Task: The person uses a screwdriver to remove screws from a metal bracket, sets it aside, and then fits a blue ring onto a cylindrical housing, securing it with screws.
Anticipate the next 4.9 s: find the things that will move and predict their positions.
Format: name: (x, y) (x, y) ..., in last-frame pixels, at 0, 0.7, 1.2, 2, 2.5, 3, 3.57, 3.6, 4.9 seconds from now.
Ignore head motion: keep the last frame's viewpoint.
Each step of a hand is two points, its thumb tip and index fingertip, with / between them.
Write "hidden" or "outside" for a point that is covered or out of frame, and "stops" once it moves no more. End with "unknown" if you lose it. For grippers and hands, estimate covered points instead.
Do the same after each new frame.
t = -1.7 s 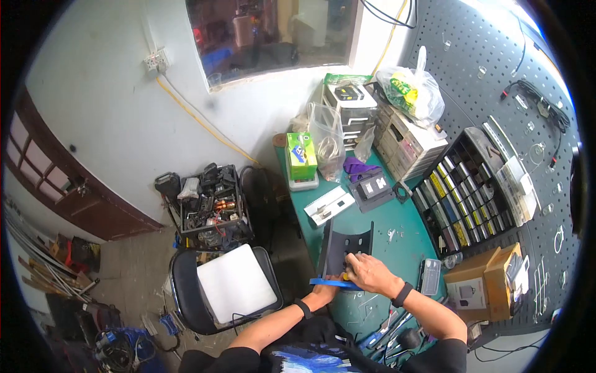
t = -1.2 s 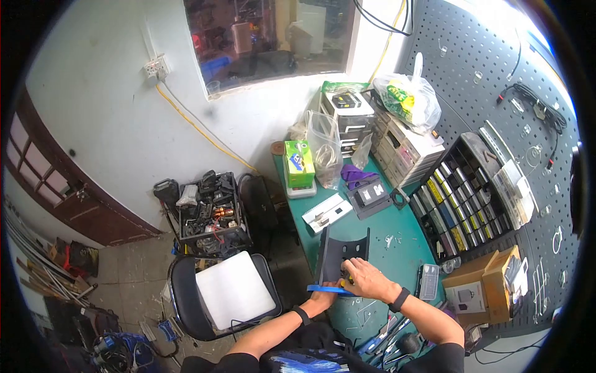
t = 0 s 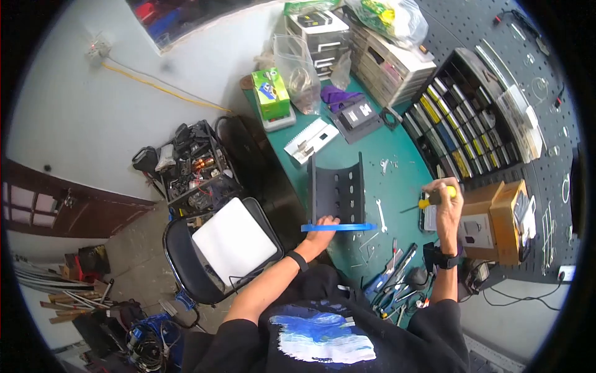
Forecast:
perforated curved housing with blue ring: (336, 198) (337, 198) (338, 197) (339, 196) (340, 198) (341, 198) (353, 196) (354, 195) (367, 191)
yellow and black screwdriver: (434, 197) (376, 229) (375, 231) (375, 231) (399, 236) (378, 234) (389, 231) (388, 232) (415, 246)
left hand: (330, 228)/(336, 222) (333, 228)/(332, 221) (334, 228)/(332, 224) (335, 228)/(330, 224) (359, 258)/(357, 249) (311, 253)/(307, 246) (320, 221)/(317, 214) (321, 219)/(319, 212) (340, 215)/(347, 204)
right hand: (441, 182)/(436, 187) (366, 232)/(371, 224) (365, 234)/(372, 226) (366, 235)/(372, 227) (387, 236)/(392, 226) (369, 235)/(372, 223) (380, 232)/(386, 226) (380, 232)/(386, 226) (417, 240)/(423, 240)

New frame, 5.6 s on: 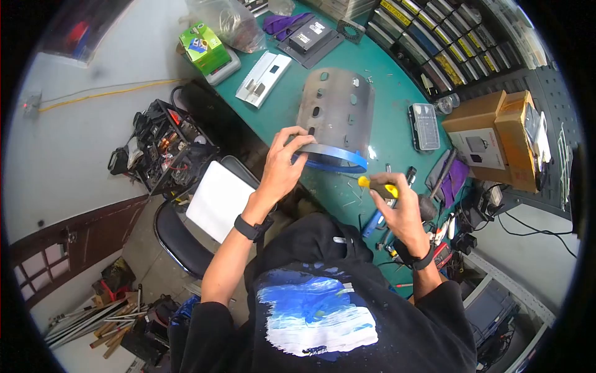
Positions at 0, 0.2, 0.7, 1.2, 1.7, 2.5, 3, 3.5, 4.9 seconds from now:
perforated curved housing with blue ring: (336, 118) (341, 118) (344, 122) (332, 117) (330, 117) (317, 115) (313, 113) (327, 131) (312, 159)
yellow and black screwdriver: (375, 186) (364, 181) (369, 187) (437, 181) (441, 143) (397, 153) (350, 165) (370, 174) (369, 143)
left hand: (305, 154)/(311, 140) (314, 159)/(323, 145) (319, 165)/(326, 151) (291, 154)/(294, 139) (289, 153)/(291, 139) (284, 149)/(273, 132) (274, 140)/(265, 132) (288, 156)/(283, 155) (279, 161)/(265, 157)
right hand: (373, 194)/(381, 179) (363, 191)/(370, 176) (365, 193)/(377, 178) (441, 175)/(454, 166) (452, 139)/(463, 125) (388, 160)/(390, 152) (339, 171)/(343, 160) (357, 173)/(361, 163) (346, 146)/(353, 142)

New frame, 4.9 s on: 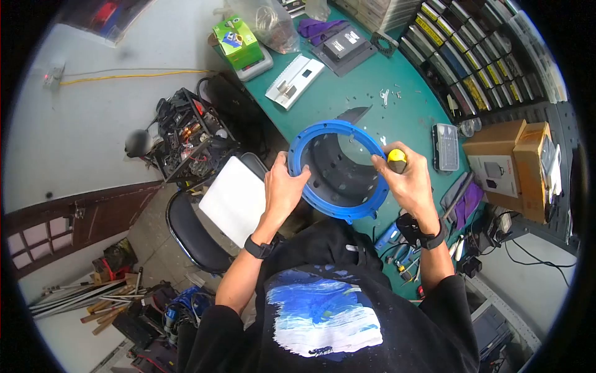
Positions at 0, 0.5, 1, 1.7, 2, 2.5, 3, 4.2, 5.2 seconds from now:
perforated curved housing with blue ring: (339, 168) (353, 164) (358, 162) (333, 173) (339, 146) (355, 134) (364, 138) (373, 151) hidden
yellow and black screwdriver: (397, 159) (416, 156) (420, 153) (388, 179) (396, 180) (397, 188) (402, 196) (379, 201) (376, 195)
left hand: (305, 166)/(291, 159) (318, 165)/(306, 161) (322, 166)/(310, 159) (306, 179)/(295, 171) (307, 172)/(298, 165) (320, 170)/(318, 158) (331, 172)/(335, 160) (348, 184)/(365, 170) unknown
right hand: (375, 160)/(382, 157) (394, 153)/(398, 152) (398, 151)/(403, 150) (366, 181)/(373, 170) (379, 181)/(383, 170) (385, 186)/(390, 179) (392, 196)/(398, 191) (371, 201)/(384, 196) (368, 195)/(381, 189)

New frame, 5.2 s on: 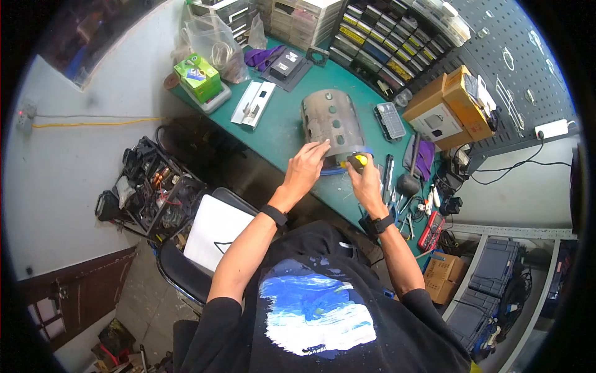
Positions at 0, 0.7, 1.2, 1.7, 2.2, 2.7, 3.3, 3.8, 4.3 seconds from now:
right hand: (349, 165)/(357, 156) (349, 163)/(358, 159) (355, 168)/(357, 162) (354, 166)/(357, 159) (359, 165)/(373, 165) (364, 160)/(372, 164) (364, 155)/(374, 160) (363, 161)/(374, 163) (361, 163)/(370, 164)

